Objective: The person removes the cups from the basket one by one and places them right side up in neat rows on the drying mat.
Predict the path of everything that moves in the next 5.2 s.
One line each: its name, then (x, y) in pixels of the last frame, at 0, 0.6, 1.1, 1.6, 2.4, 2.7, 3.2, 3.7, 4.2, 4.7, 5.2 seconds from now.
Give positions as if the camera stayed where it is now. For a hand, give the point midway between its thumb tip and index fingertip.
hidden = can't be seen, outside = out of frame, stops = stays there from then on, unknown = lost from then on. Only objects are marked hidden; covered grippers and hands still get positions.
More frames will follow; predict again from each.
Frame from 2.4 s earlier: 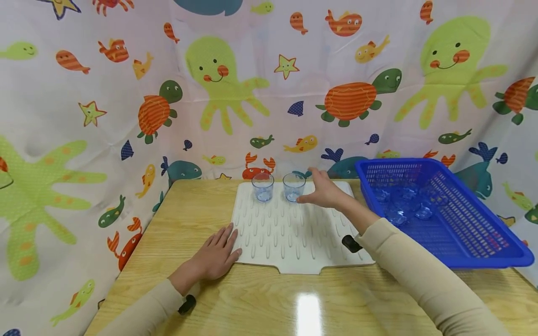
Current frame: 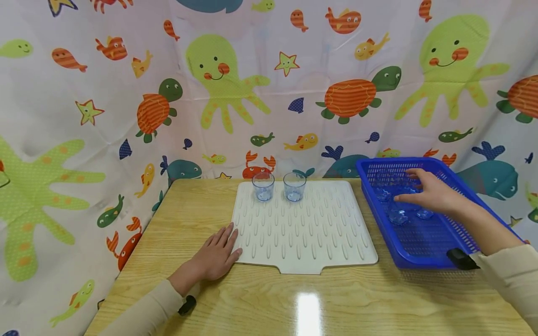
clear blue plastic cup: (402, 209) (402, 209) (402, 209) (400, 207) (393, 199) (391, 194) (390, 189) (376, 186) (356, 182) (350, 180) (342, 179)
right hand: (400, 184) (404, 192) (401, 196) (403, 203) (393, 194) (389, 190) (388, 181) (374, 174) (355, 171) (348, 171) (342, 170)

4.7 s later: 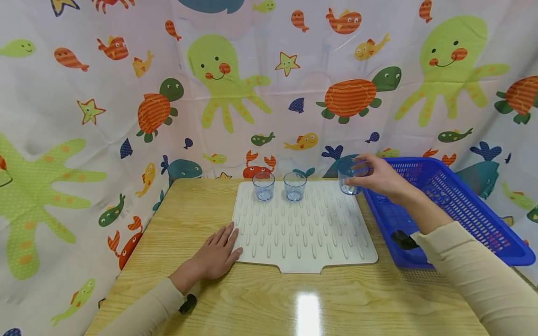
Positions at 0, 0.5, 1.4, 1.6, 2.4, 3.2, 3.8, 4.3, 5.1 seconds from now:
clear blue plastic cup: (351, 176) (344, 175) (335, 175) (333, 175) (327, 180) (326, 186) stops
right hand: (349, 169) (342, 168) (336, 168) (334, 168) (329, 173) (328, 178) (328, 179) (333, 179) (335, 180)

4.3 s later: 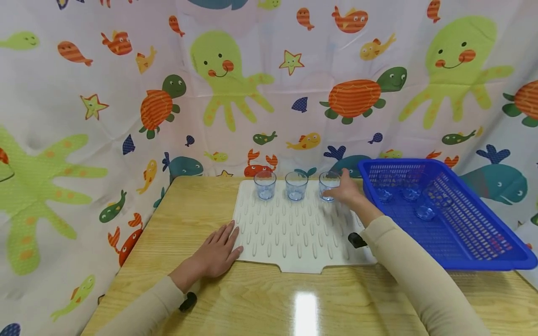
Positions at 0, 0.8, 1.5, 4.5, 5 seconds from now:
right hand: (335, 179) (338, 180) (354, 184) unknown

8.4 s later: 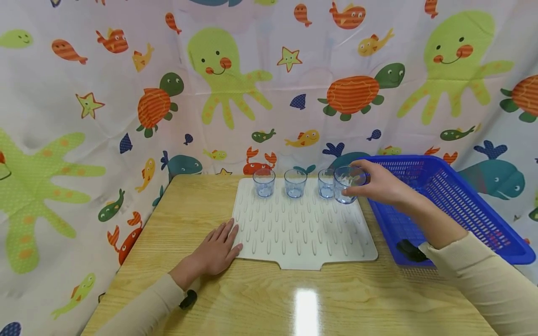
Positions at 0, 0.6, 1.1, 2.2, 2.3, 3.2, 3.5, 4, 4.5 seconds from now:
clear blue plastic cup: (348, 185) (318, 186) (299, 192) (272, 199) (271, 199) (261, 207) stops
right hand: (345, 178) (317, 180) (299, 186) (272, 193) (271, 194) (262, 201) (263, 200) (271, 203) (287, 205)

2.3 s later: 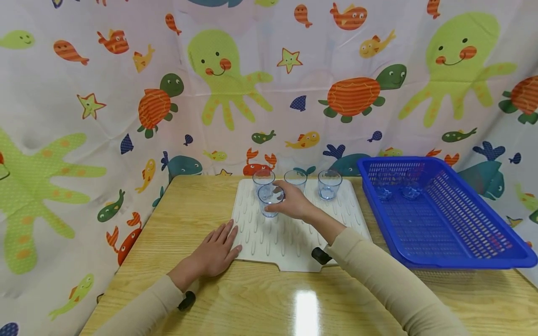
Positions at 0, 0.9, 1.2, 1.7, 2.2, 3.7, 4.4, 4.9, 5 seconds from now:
clear blue plastic cup: (271, 201) (261, 209) stops
right hand: (271, 195) (261, 202) (262, 201) (271, 204) (286, 207) (382, 192) (400, 179) (394, 177) (394, 178)

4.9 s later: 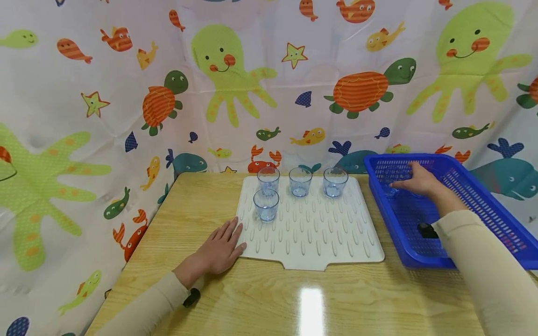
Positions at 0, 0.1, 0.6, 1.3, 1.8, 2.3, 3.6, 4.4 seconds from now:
clear blue plastic cup: (391, 183) (391, 183) (392, 181) (391, 179) (391, 178) (391, 180) (371, 173) (341, 193)
right hand: (401, 174) (401, 174) (397, 174) (395, 172) (395, 171) (394, 171) (369, 166) (340, 185)

